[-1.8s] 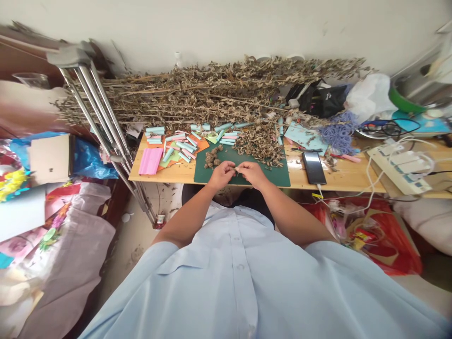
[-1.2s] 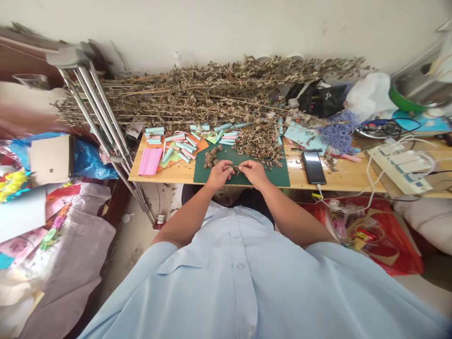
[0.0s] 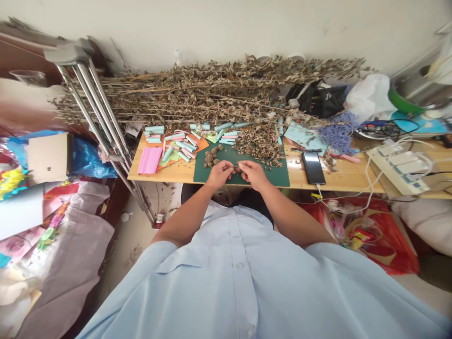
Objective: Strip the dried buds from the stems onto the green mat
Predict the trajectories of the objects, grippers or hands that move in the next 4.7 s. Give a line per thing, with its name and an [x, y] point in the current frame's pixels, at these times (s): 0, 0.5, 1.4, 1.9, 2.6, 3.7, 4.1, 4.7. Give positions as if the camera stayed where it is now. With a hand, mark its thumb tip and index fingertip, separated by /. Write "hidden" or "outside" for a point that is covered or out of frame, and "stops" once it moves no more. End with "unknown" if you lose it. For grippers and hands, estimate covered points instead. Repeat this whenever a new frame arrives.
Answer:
right hand: [239, 165]/[238, 166] [237, 166]/[239, 171] [235, 168]/[235, 161] [241, 164]/[241, 160] [235, 168]/[233, 162] [237, 162]/[238, 157] [236, 160]/[237, 156] [234, 164]/[234, 166]

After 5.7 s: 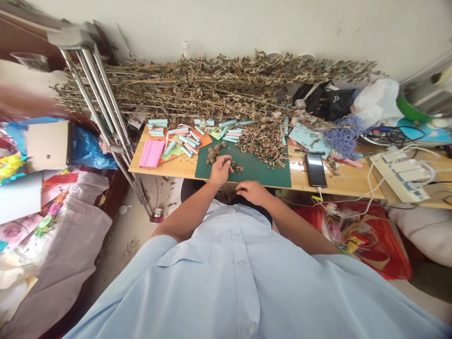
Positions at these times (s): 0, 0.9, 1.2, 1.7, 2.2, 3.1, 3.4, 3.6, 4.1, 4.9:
left hand: [230, 161]/[231, 158] [233, 164]/[236, 159] [234, 165]/[235, 158] [235, 163]/[237, 167] [229, 162]/[231, 156] [231, 167]/[234, 163] [232, 166]/[233, 165] stops
right hand: [239, 192]/[236, 191] [242, 165]/[235, 156] [243, 164]/[238, 152] [239, 166]/[237, 153] [239, 183]/[235, 179] [240, 164]/[235, 161] [236, 164]/[231, 159] [237, 164]/[230, 157] [239, 165]/[235, 157] [242, 164]/[239, 160]

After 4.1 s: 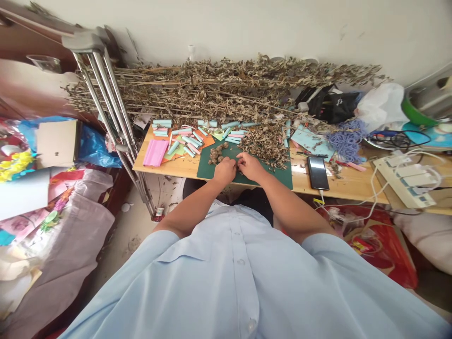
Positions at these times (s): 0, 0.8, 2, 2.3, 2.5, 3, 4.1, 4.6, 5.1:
small dried sprig: hidden hidden hidden hidden [261, 133] [246, 163] [240, 165] stops
right hand: [240, 166]/[236, 158] [243, 165]/[241, 161] [261, 144]/[257, 142] [256, 133]/[258, 132] [260, 133]/[261, 133] [249, 162]/[248, 161] [241, 166]/[242, 161] stops

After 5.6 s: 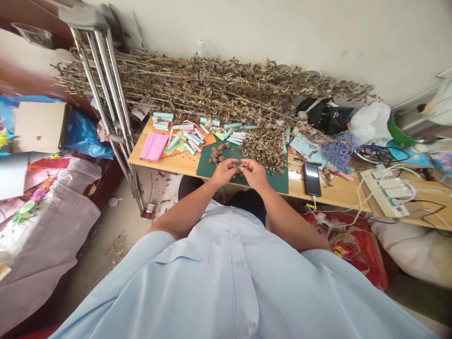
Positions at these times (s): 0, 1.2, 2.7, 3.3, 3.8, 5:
right hand: [241, 168]/[240, 161] [241, 167]/[242, 161] [242, 167]/[242, 157] [245, 163]/[248, 155] [247, 164]/[247, 158] [241, 167]/[241, 161]

